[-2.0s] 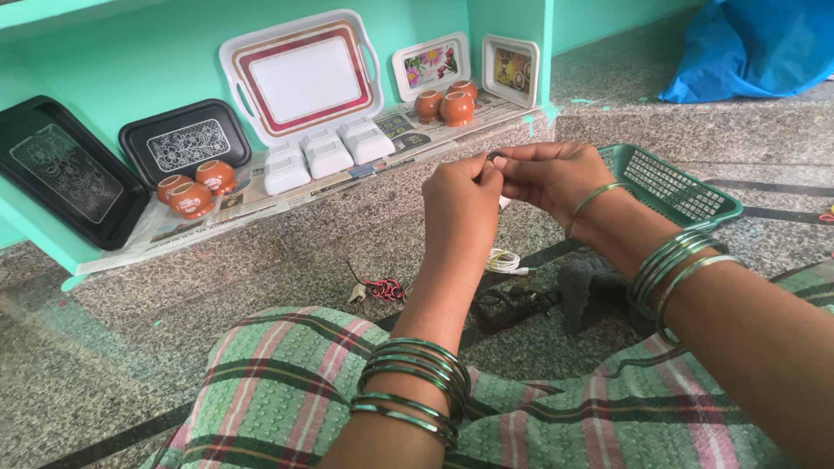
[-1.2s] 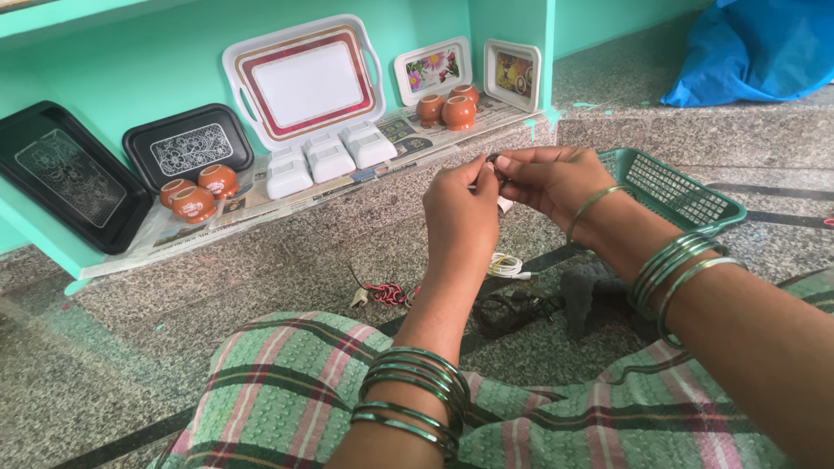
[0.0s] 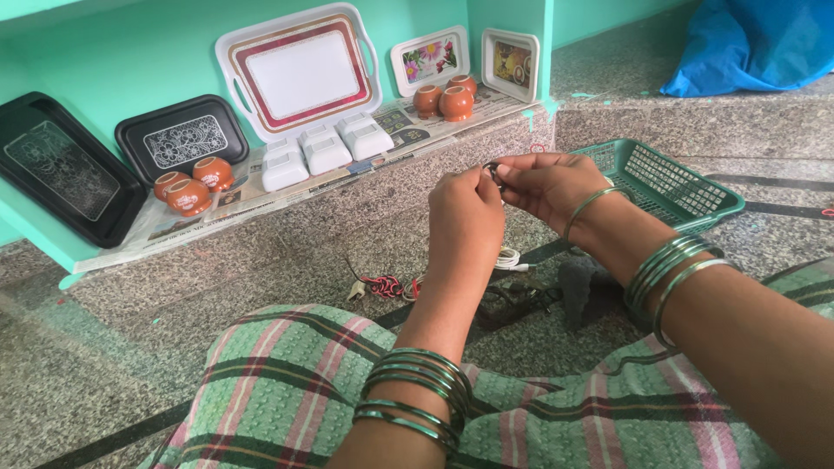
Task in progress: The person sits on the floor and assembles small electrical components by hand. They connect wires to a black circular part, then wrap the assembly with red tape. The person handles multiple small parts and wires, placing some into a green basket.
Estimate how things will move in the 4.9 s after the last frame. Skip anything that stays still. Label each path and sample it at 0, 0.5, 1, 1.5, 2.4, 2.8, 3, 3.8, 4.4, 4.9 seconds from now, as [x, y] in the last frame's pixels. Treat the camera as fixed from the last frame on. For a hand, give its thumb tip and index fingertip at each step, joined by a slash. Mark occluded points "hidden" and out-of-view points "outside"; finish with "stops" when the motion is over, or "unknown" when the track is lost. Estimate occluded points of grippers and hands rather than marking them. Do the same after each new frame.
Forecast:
small coiled black cable: [494, 173] [492, 177] [485, 181] [491, 178] [494, 166] [497, 167] [498, 178] [504, 186] [525, 199] [452, 197]
left hand: [489, 172]/[490, 181] [484, 171]/[487, 175] [477, 169]/[480, 170] [480, 163]/[486, 167] [486, 164]/[481, 154] [506, 175]/[489, 156] [496, 176]/[496, 174] [502, 183]/[504, 182] [523, 195]/[528, 192] [448, 193]/[453, 193]
right hand: [511, 171]/[501, 166] [510, 171]/[500, 166] [506, 169]/[495, 164] [507, 165]/[499, 161] [513, 155]/[504, 152] [521, 162]/[511, 158] [520, 164]/[510, 161] [518, 171]/[513, 169] [541, 184]/[535, 183] [467, 183]/[463, 180]

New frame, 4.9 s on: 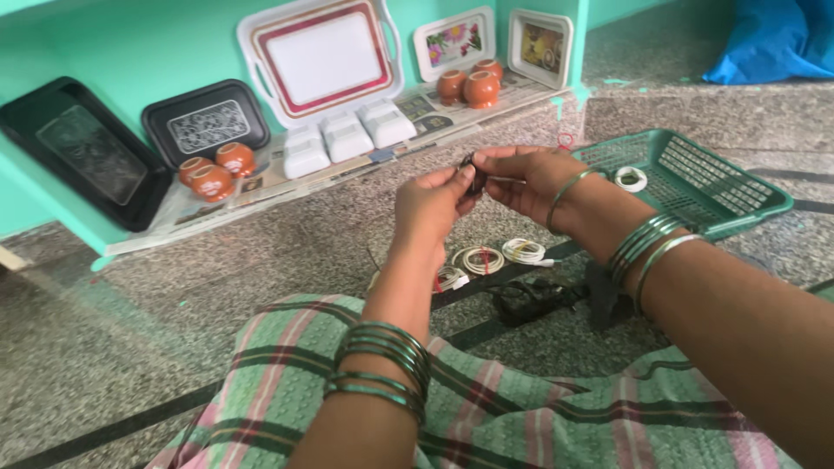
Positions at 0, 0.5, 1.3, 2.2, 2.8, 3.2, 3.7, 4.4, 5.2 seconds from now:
small coiled black cable: [473, 175] outside outside [725, 66] [706, 113] [697, 117] [681, 123] [673, 132] [671, 135]
left hand: [469, 170]/[474, 171] outside outside [726, 61]/[728, 67] [707, 108]/[709, 115] [698, 113]/[699, 118] [682, 117]/[686, 123] [670, 127]/[676, 135] [670, 128]/[674, 135]
right hand: [490, 160]/[485, 158] outside outside [747, 58]/[745, 60] [770, 182]/[787, 175] [763, 186]/[772, 201] [778, 183]/[803, 196] [760, 186]/[783, 197] [749, 190]/[769, 201]

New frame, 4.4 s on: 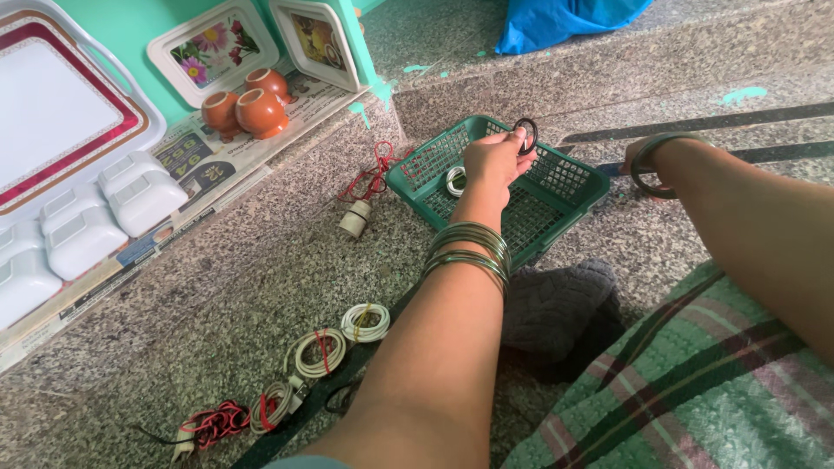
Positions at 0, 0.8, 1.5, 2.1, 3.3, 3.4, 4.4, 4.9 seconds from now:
small coiled black cable: [525, 135] [524, 139] [384, 209] [301, 216] [239, 265] [191, 276] [280, 260] [288, 270]
thin red rubber band: hidden hidden hidden hidden [271, 244] [257, 247] [311, 241] hidden
left hand: [521, 131]/[529, 137] [521, 133]/[528, 138] [383, 202]/[392, 204] [279, 220]/[300, 215] [225, 265]/[247, 252] [185, 277]/[209, 260] [275, 265]/[296, 253] [283, 269]/[291, 266]
right hand: [619, 165]/[640, 169] [611, 172]/[630, 178] [643, 164]/[664, 165] [333, 210]/[340, 192] [277, 241]/[291, 223] [274, 238]/[291, 218] [343, 190]/[297, 187] [288, 240]/[292, 230]

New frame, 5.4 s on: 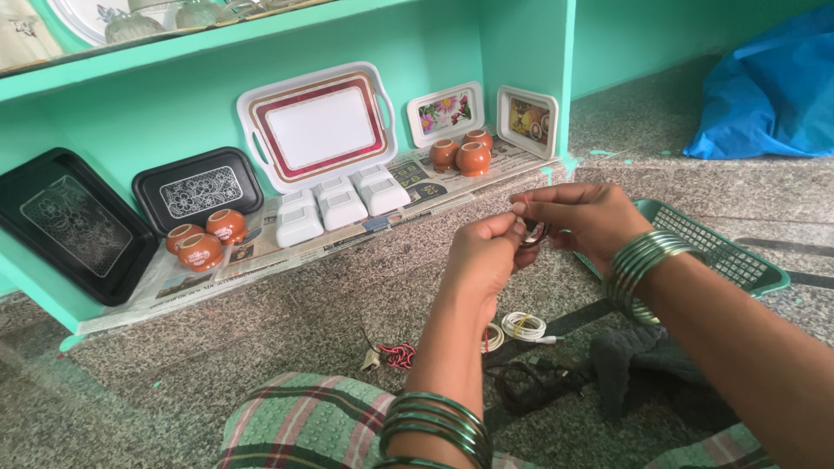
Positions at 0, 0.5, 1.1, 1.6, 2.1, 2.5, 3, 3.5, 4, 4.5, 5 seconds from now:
small coiled black cable: [532, 232] [534, 220] [538, 213] [547, 213] [558, 209] [537, 197] [508, 186] [514, 194] [516, 203] [518, 209] [494, 187]
left hand: [523, 223]/[535, 221] [520, 211]/[522, 206] [524, 201]/[528, 201] [540, 205]/[533, 199] [552, 208]/[541, 201] [527, 202]/[514, 193] [500, 188]/[486, 182] [508, 183]/[507, 177] [506, 196]/[507, 193] [509, 197]/[508, 196] [486, 185]/[484, 183]
right hand: [529, 208]/[521, 205] [532, 198]/[524, 198] [539, 188]/[538, 187] [547, 191]/[566, 181] [540, 189]/[535, 194] [571, 179]/[549, 178] [546, 187]/[530, 185] [532, 189]/[522, 185] [534, 194]/[523, 189] [531, 191]/[529, 179] [554, 200]/[536, 186]

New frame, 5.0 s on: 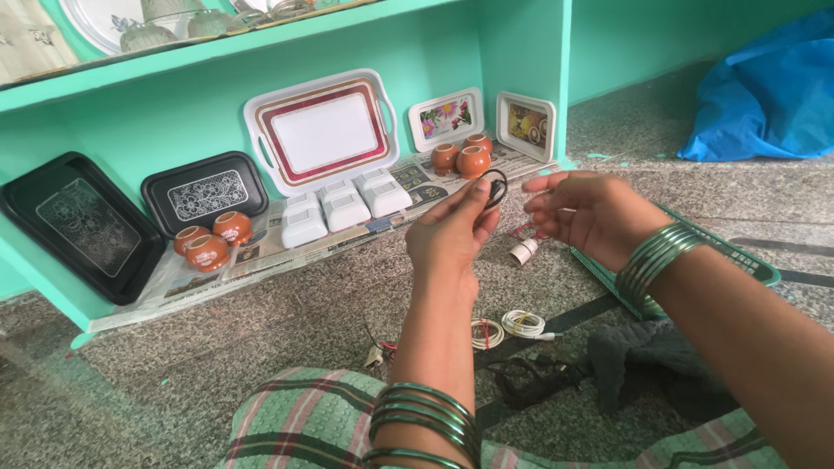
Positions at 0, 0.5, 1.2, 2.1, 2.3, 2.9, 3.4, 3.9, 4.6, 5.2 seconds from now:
small coiled black cable: [491, 189] [498, 188] [537, 199] [534, 187] [533, 186] [519, 202] [497, 136] [479, 120] [444, 122] [448, 124]
left hand: [483, 187]/[482, 185] [490, 186]/[490, 185] [527, 195]/[527, 191] [509, 207]/[515, 196] [502, 200]/[510, 195] [503, 197]/[501, 198] [494, 140]/[494, 143] [474, 119]/[473, 124] [440, 116]/[442, 112] [440, 121]/[445, 118]
right hand: [548, 201]/[532, 188] [561, 185]/[555, 184] [548, 161]/[538, 196] [515, 194]/[518, 204] [517, 192]/[518, 205] [500, 217]/[513, 227] [491, 155]/[492, 163] [480, 142]/[487, 166] [492, 172]/[487, 190] [530, 127]/[504, 107]

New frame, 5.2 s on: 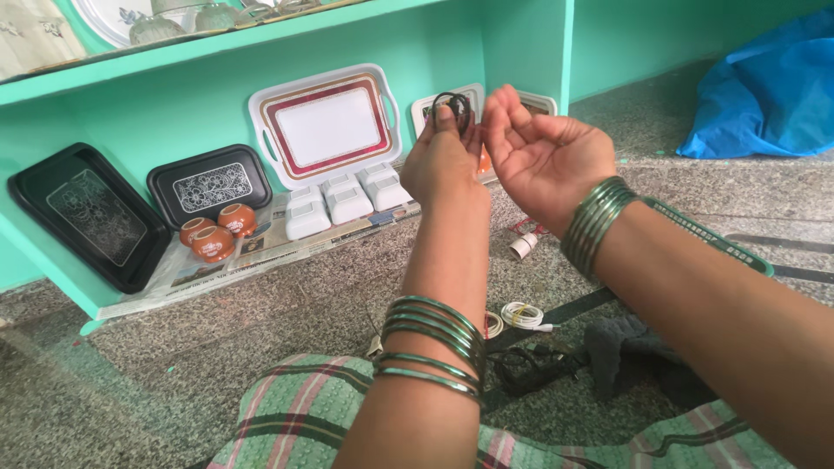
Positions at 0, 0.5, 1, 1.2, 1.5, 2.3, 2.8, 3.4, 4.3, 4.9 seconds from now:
small coiled black cable: [451, 112] [469, 114] [474, 115] [481, 124] [495, 123] [508, 148] [502, 150] [485, 166] stops
left hand: [444, 108]/[449, 105] [462, 114]/[462, 104] [470, 113]/[466, 102] [473, 123]/[471, 111] [487, 125]/[486, 115] [490, 150]/[505, 139] [488, 154]/[495, 135] [491, 163]/[487, 156] [482, 163]/[482, 174] [473, 166]/[482, 175]
right hand: [533, 114]/[507, 93] [507, 101]/[503, 116] [515, 104]/[512, 109] [508, 90]/[513, 104] [490, 124]/[501, 131] [488, 139]/[502, 152] [524, 143]/[515, 148] [504, 184]/[490, 178] [491, 195]/[500, 190] [493, 192]/[501, 190]

